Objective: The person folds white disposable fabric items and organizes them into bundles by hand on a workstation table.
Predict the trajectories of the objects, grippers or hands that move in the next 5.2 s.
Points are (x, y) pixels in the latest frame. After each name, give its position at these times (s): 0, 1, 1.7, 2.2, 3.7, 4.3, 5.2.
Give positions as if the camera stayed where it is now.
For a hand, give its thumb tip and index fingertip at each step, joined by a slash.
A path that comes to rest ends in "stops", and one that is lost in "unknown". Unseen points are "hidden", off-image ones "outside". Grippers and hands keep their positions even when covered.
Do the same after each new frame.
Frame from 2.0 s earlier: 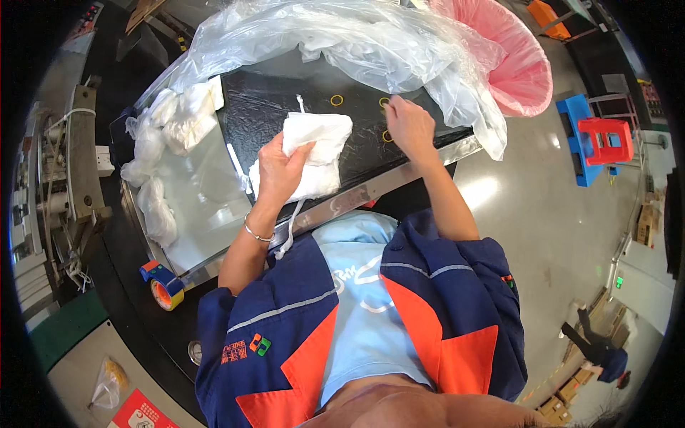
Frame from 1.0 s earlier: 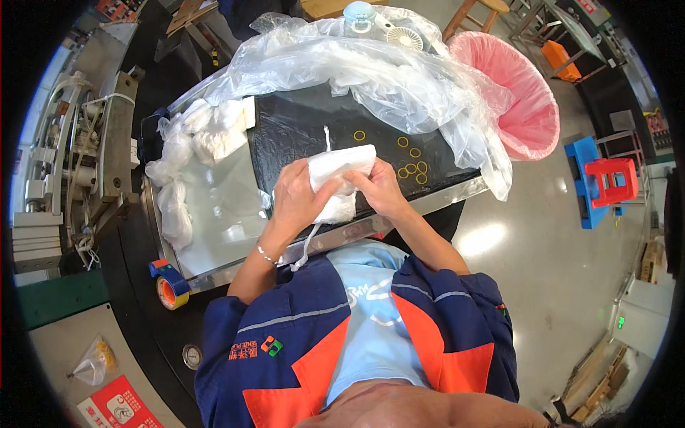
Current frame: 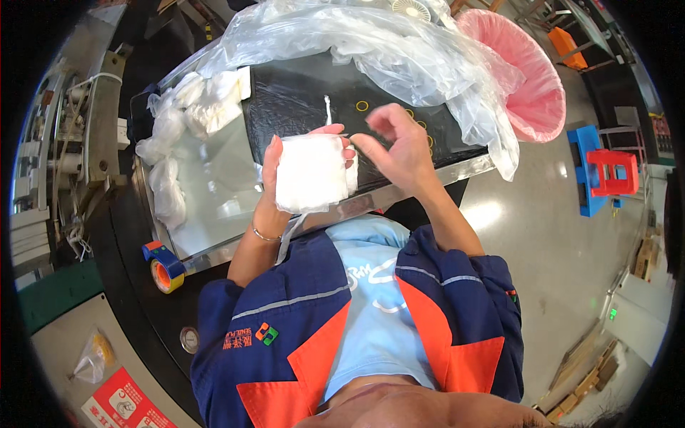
stack of white disposable fabric items: (311, 171) (320, 166) (343, 162) (350, 170) (365, 145) (329, 130) (314, 168)
left hand: (269, 132)/(338, 126) (295, 128)/(331, 137) (301, 134)/(352, 137) (310, 150)/(354, 155) (363, 167)/(372, 160) (304, 129)/(349, 120) (289, 171)/(269, 151)
right hand: (355, 140)/(370, 120) (326, 198)/(330, 155) (369, 181)/(353, 128) (372, 190)/(352, 155) (378, 215)/(366, 178) (368, 148)/(354, 128) (333, 165)/(333, 159)

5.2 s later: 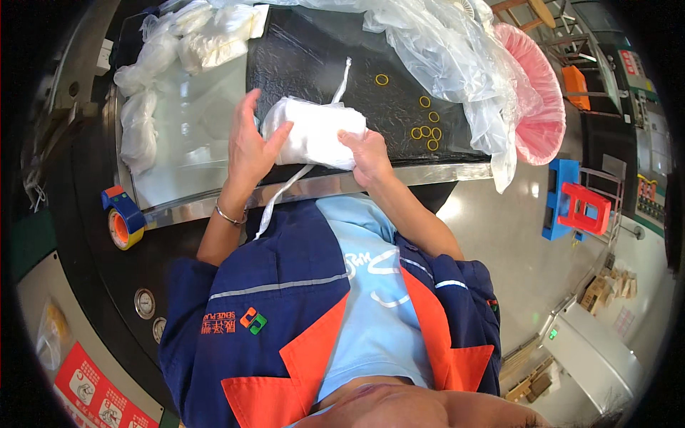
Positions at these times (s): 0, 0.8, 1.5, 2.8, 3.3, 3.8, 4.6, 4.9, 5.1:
white plastic tie strip: (301, 173) (301, 173) (302, 176) (303, 99) (303, 114) (298, 124) (310, 122) (309, 120) (316, 121)
left hand: (288, 129)/(270, 102) (308, 166)/(324, 147) (286, 205)/(295, 197) (307, 111)/(292, 114) (315, 118)/(316, 111) (292, 120)/(282, 136) (309, 125)/(298, 129) (305, 124)/(300, 128) (307, 122)/(304, 127)
right hand: (336, 133)/(335, 126) (355, 139)/(361, 126) (344, 89)/(349, 78) (321, 126)/(310, 112) (310, 135)/(293, 121) (315, 142)/(294, 117) (318, 119)/(317, 119) (335, 126)/(336, 113) (344, 158)/(332, 140)

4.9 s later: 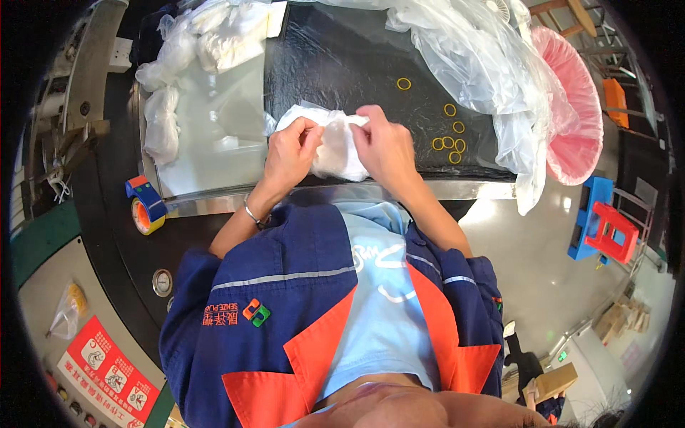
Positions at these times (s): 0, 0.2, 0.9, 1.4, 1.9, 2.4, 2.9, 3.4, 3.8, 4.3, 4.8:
white plastic tie strip: (326, 124) (332, 126) (336, 126) (329, 122) (335, 123) (327, 123) (322, 127) (337, 126) (339, 128) (345, 117) (345, 117)
left hand: (320, 130)/(316, 132) (322, 128)/(320, 132) (331, 135)/(332, 136) (327, 133)/(327, 132) (320, 127)/(322, 133) (317, 124)/(325, 129) (315, 129)/(323, 132) (316, 164)/(316, 163) (318, 176)/(318, 174) (315, 174)/(326, 118) (321, 174)/(333, 137)
right hand: (350, 134)/(353, 120) (358, 166)/(348, 148) (353, 147)/(347, 126) (347, 117)/(342, 110) (349, 121)/(349, 115) (333, 134)/(338, 127) (332, 128)/(335, 126) (351, 107)/(353, 110) (354, 103)/(356, 108) (358, 182)/(351, 159) (359, 165)/(361, 157)

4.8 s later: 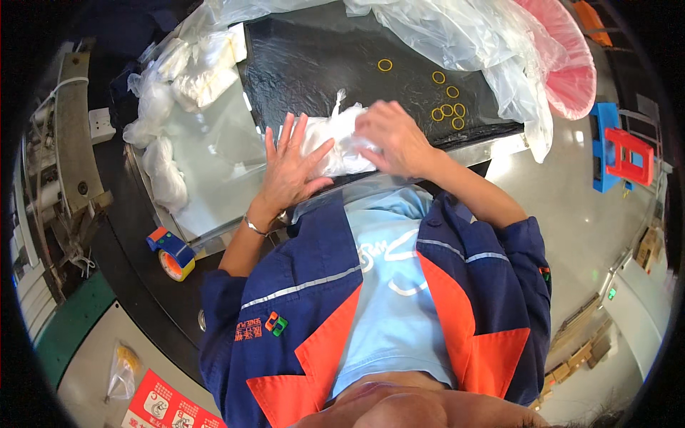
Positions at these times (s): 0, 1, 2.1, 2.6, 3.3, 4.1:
stack of white disposable fabric items: (332, 142) (334, 156) (324, 163) (326, 154) (333, 151) (333, 149)
white plastic tie strip: (336, 112) (320, 131) (307, 120) (312, 120) (333, 129) (332, 129)
left hand: (329, 177)/(329, 138) (330, 173)/(336, 161) (293, 105)/(305, 112) (318, 144)/(311, 123) (322, 142)/(328, 129) (325, 145)/(326, 137)
right hand: (363, 158)/(362, 150) (326, 129)/(329, 126) (323, 125)/(325, 122) (326, 120)/(328, 116) (350, 167)/(348, 152) (354, 184)/(356, 176)

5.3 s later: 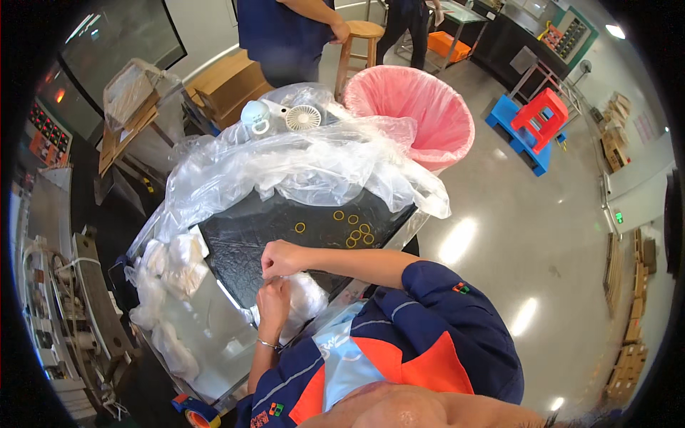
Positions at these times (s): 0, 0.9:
right hand: (268, 277)/(270, 274) (287, 276)/(285, 274)

